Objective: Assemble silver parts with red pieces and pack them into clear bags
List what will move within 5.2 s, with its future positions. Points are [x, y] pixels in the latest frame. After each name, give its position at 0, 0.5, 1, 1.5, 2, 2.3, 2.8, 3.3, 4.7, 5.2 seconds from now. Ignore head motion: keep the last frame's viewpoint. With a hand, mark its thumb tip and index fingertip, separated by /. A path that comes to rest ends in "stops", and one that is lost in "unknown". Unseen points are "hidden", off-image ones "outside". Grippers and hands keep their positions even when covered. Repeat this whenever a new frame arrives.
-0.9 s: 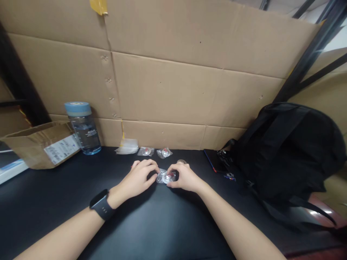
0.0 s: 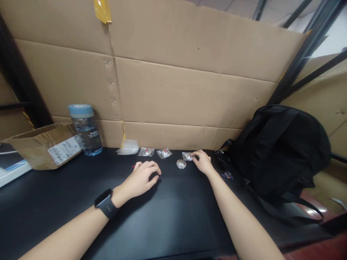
clear bag packed with silver and red parts: [188, 156] [183, 152] [172, 151] stops
small silver metal disc: [181, 164] [181, 164] hidden hidden hidden hidden [181, 163] [180, 162] [164, 166] [163, 168]
small red loop piece: hidden hidden hidden hidden hidden hidden hidden [146, 171] [160, 166] [159, 165]
left hand: [158, 176]/[160, 176] [159, 179]/[161, 180] [161, 181]/[164, 182] [164, 176]/[167, 172] [167, 164]/[166, 158] [159, 164]/[159, 157] [138, 161]/[140, 159] [146, 168]/[146, 170] [163, 166]/[163, 168] [161, 165]/[163, 167]
right hand: [194, 158]/[190, 155] [183, 157]/[183, 155] [174, 157]/[172, 155] [172, 161]/[171, 157] [174, 161]/[173, 157] [173, 161]/[172, 155] [181, 168]/[178, 160] [181, 166]/[178, 159] [163, 176]/[166, 158] [162, 178]/[165, 159]

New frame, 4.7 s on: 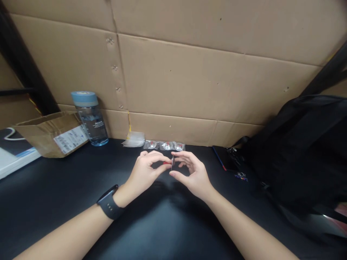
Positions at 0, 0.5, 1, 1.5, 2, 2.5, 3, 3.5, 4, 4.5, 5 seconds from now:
small silver metal disc: [172, 163] [171, 165] [170, 164] [172, 163] [173, 167] [172, 169] [168, 171] [171, 174] [173, 172] [170, 183] [173, 183]
small red loop piece: [168, 162] [167, 162] [166, 163] [166, 164] [172, 168] [171, 169] [171, 170] [175, 174] [177, 172] [174, 182] [175, 181]
left hand: [171, 163]/[171, 165] [169, 161]/[170, 164] [167, 163]/[170, 164] [167, 162]/[169, 163] [170, 166]/[171, 169] [172, 169]/[172, 162] [170, 175]/[171, 169] [147, 145]/[148, 143] [145, 151]/[147, 152] [141, 160]/[141, 159] [138, 156]/[136, 160]
right hand: [172, 174]/[175, 154] [170, 176]/[174, 156] [169, 175]/[174, 158] [176, 165]/[171, 172] [175, 169]/[172, 173] [175, 171]/[172, 173] [175, 171]/[172, 173] [177, 173]/[178, 176] [180, 173]/[181, 176] [177, 182]/[179, 185] [179, 181]/[179, 185]

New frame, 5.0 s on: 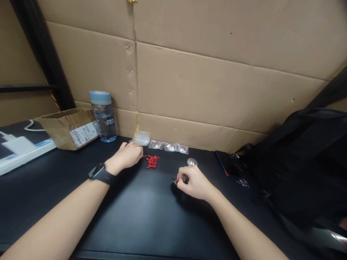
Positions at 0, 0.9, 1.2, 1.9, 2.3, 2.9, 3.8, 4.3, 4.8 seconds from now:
small silver metal disc: [175, 183] hidden hidden [178, 175] stops
small silver metal disc: [192, 162] [192, 162] [192, 162] [192, 163] [191, 163] [182, 160] [178, 165] stops
small red loop piece: [177, 181] [177, 173] [177, 175] [182, 172] [182, 172] [182, 172] [182, 172] hidden hidden
small red loop piece: [145, 156] [179, 191] [178, 194] [173, 170] [174, 169] [176, 165] stops
left hand: [143, 154]/[140, 158] [177, 189]/[177, 192] [175, 191]/[175, 194] [173, 170]/[173, 168] [175, 169]/[173, 170] [173, 162]/[174, 164] stops
right hand: [181, 182]/[182, 185] [180, 174]/[180, 177] [180, 174]/[180, 177] [193, 168]/[190, 161] [191, 167]/[190, 158] [180, 168]/[183, 158] [174, 175]/[179, 163] [177, 169]/[181, 169] [179, 166]/[178, 172]

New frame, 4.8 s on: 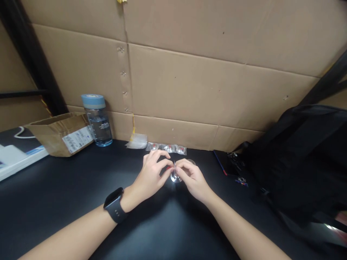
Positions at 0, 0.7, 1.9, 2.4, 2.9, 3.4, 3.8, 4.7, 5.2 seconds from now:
small silver metal disc: [176, 178] [167, 177] [171, 171] [172, 171] [173, 170] [175, 169] [175, 169] [182, 163] [180, 186]
small silver metal disc: [175, 169] [177, 178] [175, 169] [176, 170] [176, 170] [178, 169] [178, 170] [185, 163] [184, 185]
small red loop piece: hidden hidden [168, 171] [170, 171] [170, 168] [170, 168] [171, 168] [179, 161] hidden
small red loop piece: [174, 169] [173, 175] [178, 169] [178, 170] [179, 170] [180, 170] [181, 170] [188, 164] [187, 185]
small clear plastic bag: hidden hidden hidden hidden hidden hidden [135, 144] [172, 195] [172, 181]
left hand: [171, 166]/[173, 167] [174, 177]/[174, 178] [170, 168]/[170, 171] [172, 168]/[171, 171] [169, 164]/[167, 168] [135, 147]/[135, 148] [135, 150]/[137, 148] [170, 203]/[177, 183] [173, 192]/[176, 172]
right hand: [177, 168]/[176, 174] [176, 171]/[175, 177] [178, 165]/[178, 168] [177, 168]/[177, 168] [175, 171]/[172, 162] [174, 178]/[173, 163] [175, 178]/[173, 163] [183, 170]/[181, 157] [184, 196]/[177, 182]

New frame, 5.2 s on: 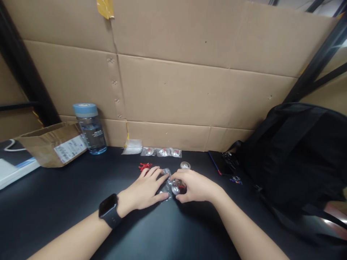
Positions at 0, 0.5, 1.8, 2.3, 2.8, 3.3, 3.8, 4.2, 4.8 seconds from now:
small silver metal disc: [175, 188] [174, 193] [169, 192] [165, 184] [168, 179] [169, 178] [169, 174] stops
small silver metal disc: [177, 188] [175, 193] [169, 190] [166, 183] [169, 178] [170, 178] [170, 173] stops
small red loop piece: [182, 188] [179, 192] [169, 188] [166, 181] [169, 178] [170, 177] [171, 173] stops
left hand: [168, 196]/[171, 176] [165, 194]/[169, 177] [166, 199]/[169, 180] [165, 198]/[169, 177] [166, 199]/[171, 173] [166, 199]/[171, 175] [166, 199]/[171, 172] [167, 199]/[171, 171] [162, 184]/[163, 183]
right hand: [179, 198]/[171, 185] [179, 204]/[177, 195] [173, 194]/[168, 192] [172, 186]/[167, 180] [171, 183]/[168, 174] [170, 183]/[170, 175] [173, 177]/[171, 170] [172, 177]/[170, 170] [177, 180]/[174, 176]

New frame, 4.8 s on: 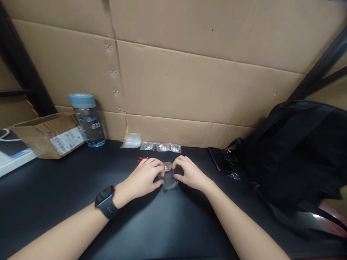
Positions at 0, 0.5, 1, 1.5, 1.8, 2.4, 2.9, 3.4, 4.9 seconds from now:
small silver metal disc: [168, 168] [165, 167] [166, 168] [167, 166] [167, 168] [167, 166] [172, 161] [191, 152] [184, 147]
small silver metal disc: [168, 167] [165, 166] [166, 167] [167, 166] [167, 168] [167, 166] [172, 161] [192, 152] [184, 147]
small red loop piece: [168, 167] [165, 166] [166, 167] [168, 167] [170, 168] [169, 168] [175, 160] [193, 152] hidden
small clear plastic bag: [169, 177] [165, 173] [165, 172] [166, 166] [166, 168] [165, 166] [170, 161] [191, 152] [185, 147]
left hand: [162, 179]/[162, 177] [157, 174]/[159, 172] [157, 175]/[157, 174] [158, 167]/[155, 168] [158, 167]/[161, 164] [158, 168]/[164, 159] [158, 167]/[161, 157] [163, 170]/[165, 155] [146, 184]/[172, 159]
right hand: [177, 175]/[174, 171] [172, 180]/[171, 174] [172, 178]/[171, 174] [176, 164]/[177, 165] [172, 172]/[168, 170] [171, 167]/[168, 162] [179, 161]/[177, 153] [197, 154]/[196, 154] [179, 156]/[177, 152]

